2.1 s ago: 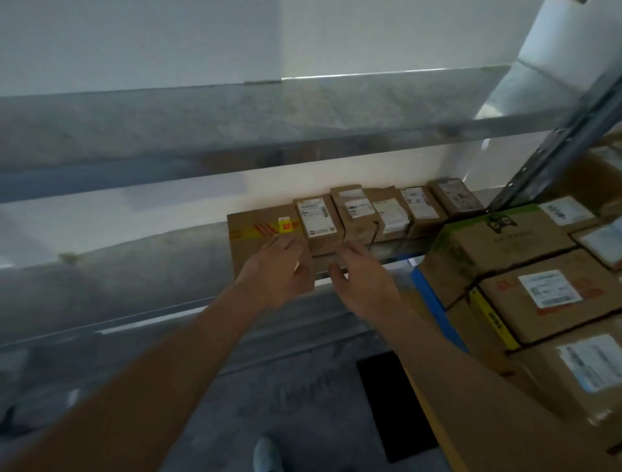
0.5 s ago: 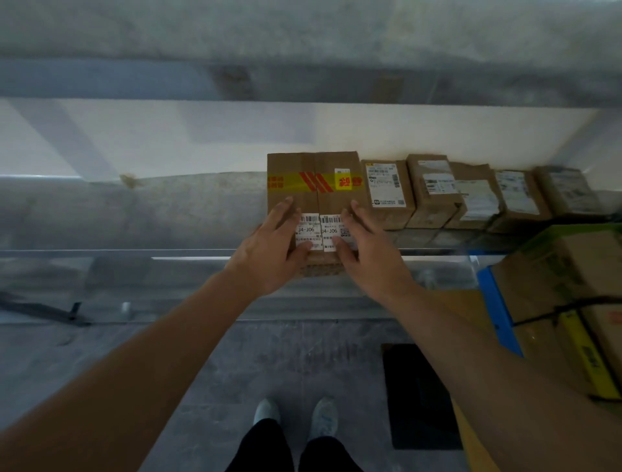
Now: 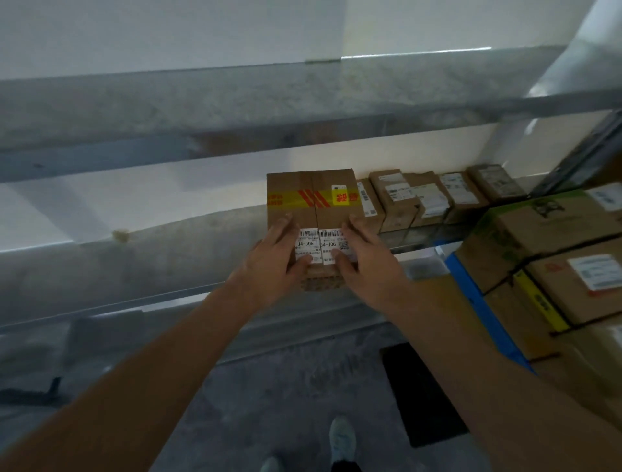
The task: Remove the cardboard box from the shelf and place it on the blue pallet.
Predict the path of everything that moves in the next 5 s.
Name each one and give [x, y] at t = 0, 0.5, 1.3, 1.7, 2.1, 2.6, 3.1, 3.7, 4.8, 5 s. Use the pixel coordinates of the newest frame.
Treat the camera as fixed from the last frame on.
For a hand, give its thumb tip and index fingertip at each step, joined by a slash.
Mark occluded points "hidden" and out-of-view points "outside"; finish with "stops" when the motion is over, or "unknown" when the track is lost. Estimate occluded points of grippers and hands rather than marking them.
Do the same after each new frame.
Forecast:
large cardboard box with yellow and red tape: [316, 222] [378, 240] outside outside outside outside outside outside stops
left hand: [306, 259]/[292, 226] [356, 278]/[352, 231] outside outside outside outside outside outside outside outside
right hand: [335, 251]/[346, 221] [390, 284]/[418, 251] outside outside outside outside outside outside outside outside

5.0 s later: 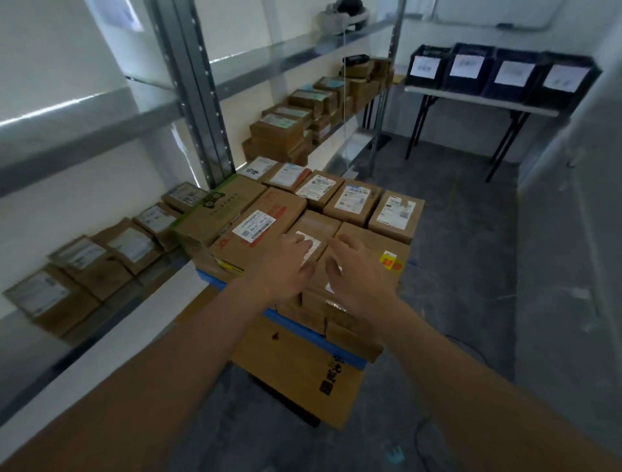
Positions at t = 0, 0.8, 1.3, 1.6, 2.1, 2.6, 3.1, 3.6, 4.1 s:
small cardboard box with yellow-cornered white label: [47, 300] [47, 300] [47, 300] [47, 300] [52, 296] [43, 309] [47, 313] [22, 300] [39, 273]
left hand: [312, 262]/[303, 250] [141, 275]/[138, 254] [21, 315]/[32, 294] [28, 321]/[20, 304] [49, 322]/[29, 307] [17, 322]/[22, 318] [23, 329]/[12, 314] outside outside
right hand: [331, 257]/[329, 239] [164, 268]/[172, 265] [58, 302]/[70, 290] [51, 301]/[58, 294] [50, 306]/[48, 291] [41, 311]/[38, 296] [35, 310]/[36, 290] [1, 316]/[2, 285] outside/[3, 258]

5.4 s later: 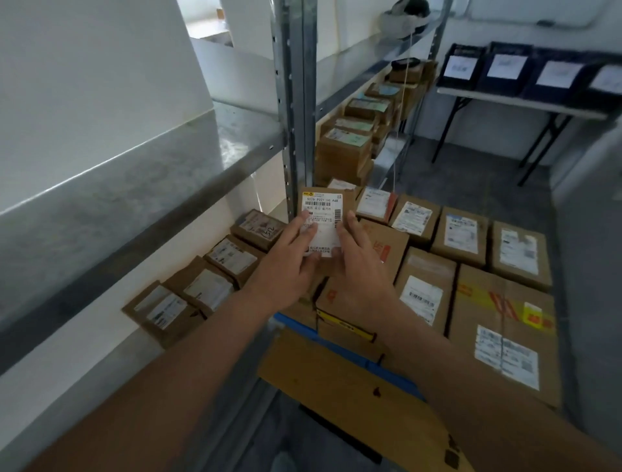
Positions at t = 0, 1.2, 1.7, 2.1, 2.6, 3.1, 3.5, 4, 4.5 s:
small cardboard box with yellow-cornered white label: [325, 224] [354, 182] [344, 180] stops
left hand: [318, 251]/[313, 220] [350, 184]/[349, 168] [342, 180]/[341, 164] [340, 179]/[338, 165] [341, 179]/[339, 166] [340, 178]/[339, 167] [331, 185]/[330, 175] [307, 208]/[302, 198] [249, 258]/[241, 253]
right hand: [338, 258]/[341, 217] [363, 183]/[366, 170] [355, 184]/[355, 166] [352, 182]/[352, 168] [352, 185]/[352, 172] [352, 180]/[351, 171] [342, 180]/[344, 177] [314, 201]/[318, 199] [260, 245]/[258, 241]

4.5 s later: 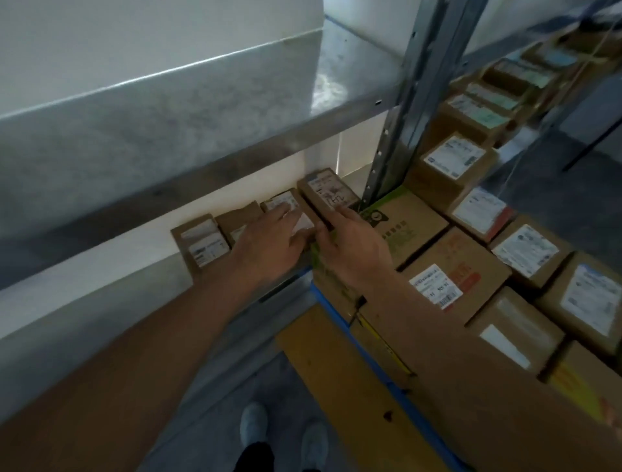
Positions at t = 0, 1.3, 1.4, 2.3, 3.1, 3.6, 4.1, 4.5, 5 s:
narrow cardboard box with torn white label: [202, 245] [212, 264] [212, 264] [215, 254] [342, 262] [453, 241] [494, 219] [500, 206] [492, 202]
left hand: [303, 231]/[297, 220] [188, 281]/[186, 259] [188, 282]/[184, 259] [171, 297]/[171, 262] [295, 329]/[310, 280] [457, 279]/[473, 243] [514, 233]/[531, 205] [510, 198]/[526, 180] [500, 186]/[516, 176]
right hand: [319, 222]/[320, 214] [203, 277]/[205, 256] [203, 279]/[205, 257] [190, 296]/[197, 260] [320, 345]/[345, 296] [472, 298]/[499, 258] [532, 242]/[545, 218] [528, 209]/[544, 189] [521, 204]/[527, 187]

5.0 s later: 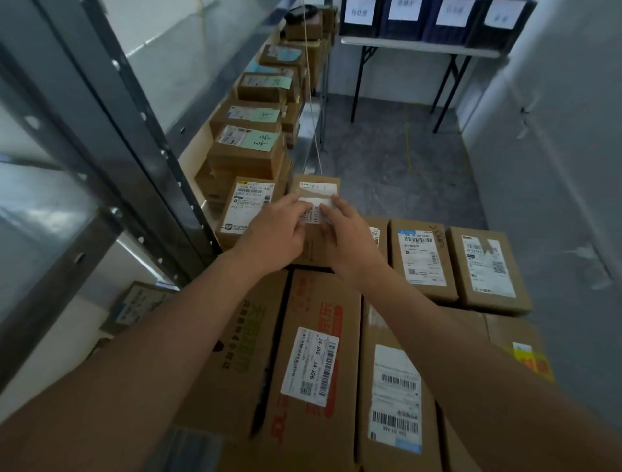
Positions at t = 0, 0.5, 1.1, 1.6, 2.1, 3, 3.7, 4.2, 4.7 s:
crumpled cardboard box with pale label: [62, 462] [62, 462] [62, 462] [62, 462] [62, 462] [62, 462] outside outside outside
left hand: [302, 224]/[309, 203] [298, 218]/[307, 199] [302, 220]/[308, 199] [291, 241]/[287, 211] [262, 320]/[241, 283] outside outside outside outside
right hand: [328, 229]/[324, 207] [322, 217]/[318, 201] [324, 226]/[322, 201] [309, 244]/[308, 228] [281, 320]/[278, 294] outside outside/[82, 468] outside outside

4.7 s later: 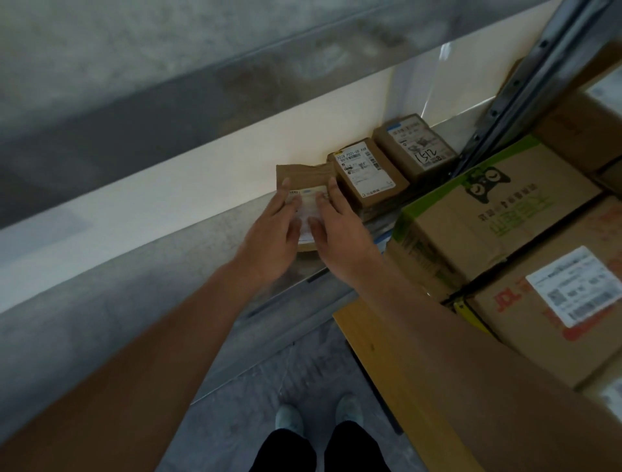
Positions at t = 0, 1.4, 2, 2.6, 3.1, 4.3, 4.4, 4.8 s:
crumpled cardboard box with pale label: [306, 206] [536, 295] outside outside outside outside outside outside
left hand: [296, 221]/[296, 195] [499, 361]/[512, 265] outside outside outside outside outside outside
right hand: [312, 218]/[319, 192] [543, 415]/[605, 321] outside outside outside outside outside outside

